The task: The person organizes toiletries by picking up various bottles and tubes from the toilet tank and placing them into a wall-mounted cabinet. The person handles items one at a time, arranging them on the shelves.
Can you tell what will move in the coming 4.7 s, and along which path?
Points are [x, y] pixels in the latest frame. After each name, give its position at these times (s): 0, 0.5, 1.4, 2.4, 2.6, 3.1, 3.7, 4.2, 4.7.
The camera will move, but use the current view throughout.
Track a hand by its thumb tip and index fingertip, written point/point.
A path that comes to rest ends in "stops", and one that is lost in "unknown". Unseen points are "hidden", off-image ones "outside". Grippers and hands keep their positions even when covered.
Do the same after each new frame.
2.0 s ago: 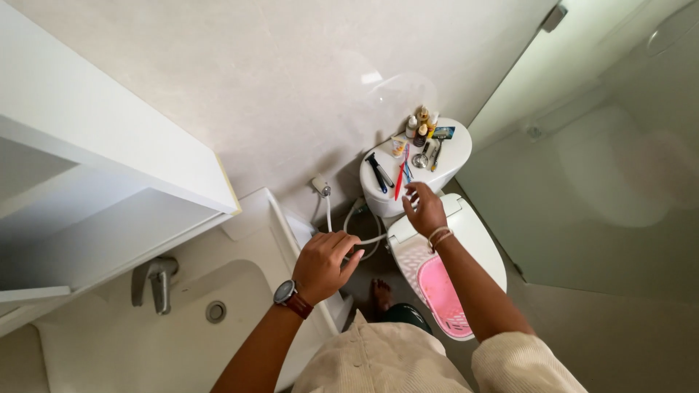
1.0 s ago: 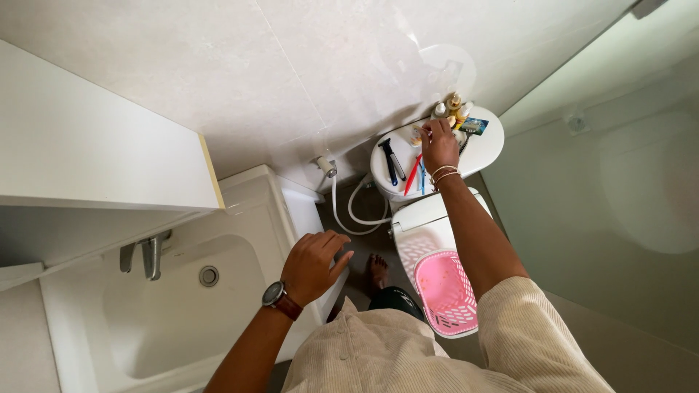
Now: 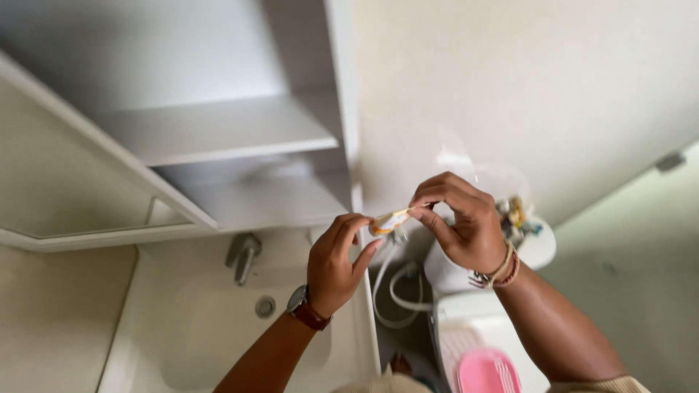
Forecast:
yellow and white tube: [388, 223] outside outside outside outside outside outside hidden hidden
left hand: [379, 239]/[373, 221] [112, 26]/outside outside outside outside outside outside [363, 265]/[357, 256] [430, 324]/[430, 316]
right hand: [411, 207]/[410, 206] outside outside outside outside outside outside [362, 250]/[362, 244] [459, 309]/[462, 300]

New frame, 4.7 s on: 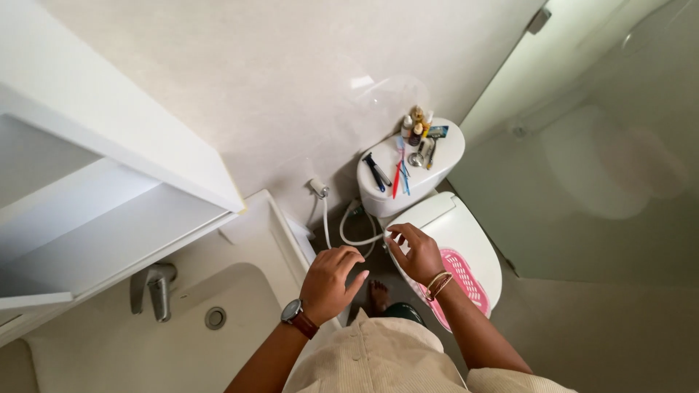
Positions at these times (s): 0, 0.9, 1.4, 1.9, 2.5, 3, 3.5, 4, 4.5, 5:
yellow spray bottle with white cap: [426, 122] [426, 122] [433, 120] [434, 120] [404, 122] [235, 223] outside outside [17, 23] [35, 28]
left hand: [365, 270]/[362, 262] [378, 257]/[375, 245] [378, 248]/[374, 236] [378, 248]/[374, 235] [374, 231]/[368, 214] [260, 236]/[235, 216] outside [9, 61]/outside [49, 66]/[10, 34] [62, 70]/[28, 34]
right hand: [389, 240]/[389, 230] [432, 145]/[435, 139] [424, 120]/[431, 117] [426, 120]/[432, 117] [408, 124]/[419, 113] [244, 216]/[241, 195] [67, 229]/[45, 200] [77, 187]/[58, 161] [88, 183]/[69, 160] [90, 180]/[67, 159]

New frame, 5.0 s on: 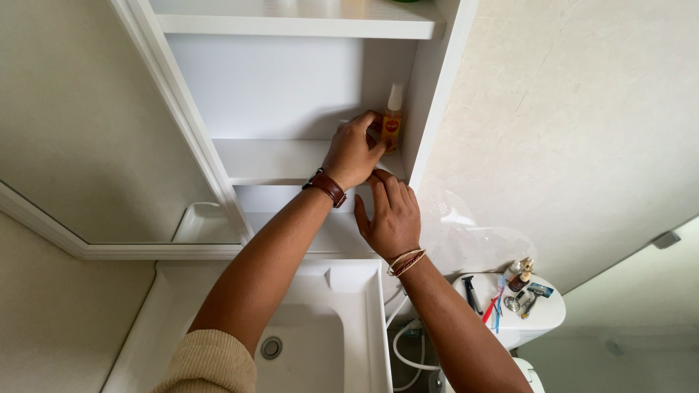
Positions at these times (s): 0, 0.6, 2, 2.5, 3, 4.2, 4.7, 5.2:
left hand: [385, 141]/[383, 122] [384, 143]/[383, 127] [393, 140]/[383, 134] [386, 143]/[381, 134] [402, 192]/[396, 187] [469, 356]/[467, 348] [476, 346]/[473, 338] [478, 345]/[474, 339]
right hand: [360, 195]/[367, 180] [359, 196]/[366, 181] [359, 199]/[366, 183] [357, 201]/[365, 183] [372, 271]/[381, 244] [536, 278]/[541, 275] [519, 273]/[526, 269] [514, 274]/[523, 271]

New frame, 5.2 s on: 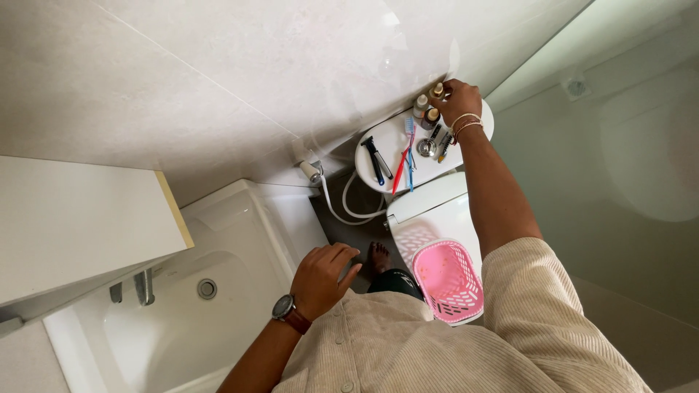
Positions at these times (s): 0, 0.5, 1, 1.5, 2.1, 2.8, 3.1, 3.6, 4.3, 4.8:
clear dropper bottle with gold collar: [437, 92] [458, 85] [286, 231] outside outside outside outside outside outside outside
left hand: [361, 263]/[358, 254] [360, 265]/[358, 253] [288, 259]/[261, 234] outside outside outside outside outside outside outside
right hand: [428, 100]/[441, 89] [453, 91]/[466, 75] [297, 232]/[292, 201] outside outside outside outside outside outside outside

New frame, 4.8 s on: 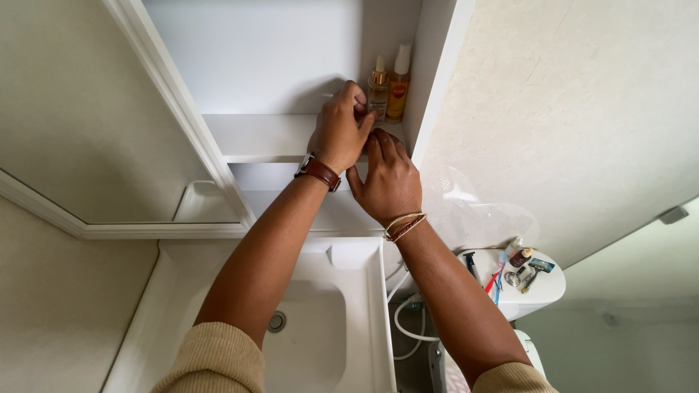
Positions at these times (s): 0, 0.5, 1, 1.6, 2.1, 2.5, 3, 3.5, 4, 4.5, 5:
dark brown dropper bottle with cream cap: [520, 258] [520, 258] [520, 258] [520, 258] [523, 260] [521, 262] [533, 258] [453, 252] [371, 195] [344, 89] [346, 98]
left hand: [372, 112]/[362, 101] [377, 112]/[366, 120] [443, 303]/[439, 298] [463, 342]/[457, 331] [454, 341]/[450, 331] [452, 340]/[447, 330] [461, 332]/[454, 321] [442, 272]/[438, 246] [365, 209]/[357, 184] [351, 102]/[333, 82] [354, 110]/[337, 91]
right hand: [352, 160]/[368, 140] [356, 166]/[368, 139] [450, 286]/[455, 273] [516, 292]/[521, 288] [514, 265]/[531, 259] [511, 266]/[525, 261] [518, 260]/[534, 252] [438, 261]/[449, 239] [354, 210]/[369, 179] [346, 143]/[355, 117] [348, 140]/[361, 119]

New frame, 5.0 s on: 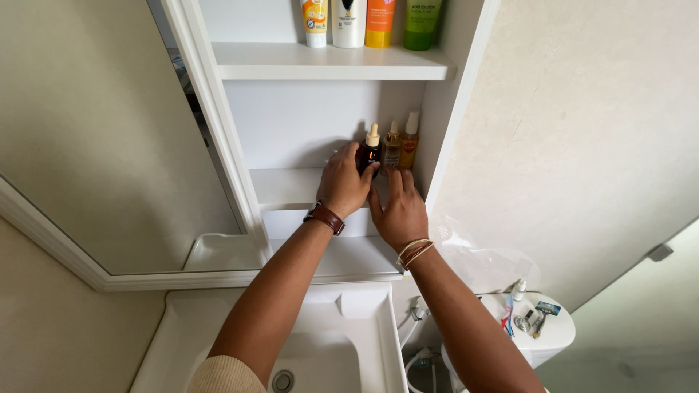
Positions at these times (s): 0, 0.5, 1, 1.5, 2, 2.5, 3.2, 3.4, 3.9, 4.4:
left hand: [378, 164]/[361, 148] [377, 166]/[359, 149] [373, 168]/[358, 160] [373, 169]/[361, 165] [372, 168]/[359, 165] [371, 177]/[356, 172] [417, 257]/[406, 264] [443, 329]/[435, 330] [478, 386]/[479, 376] [489, 378]/[487, 369]
right hand: [372, 189]/[384, 171] [372, 188]/[385, 172] [372, 188]/[384, 169] [371, 188]/[384, 171] [369, 189]/[381, 172] [371, 191]/[383, 172] [417, 286]/[418, 272] [453, 320]/[455, 309] [512, 359]/[515, 348] [525, 316]/[533, 310]

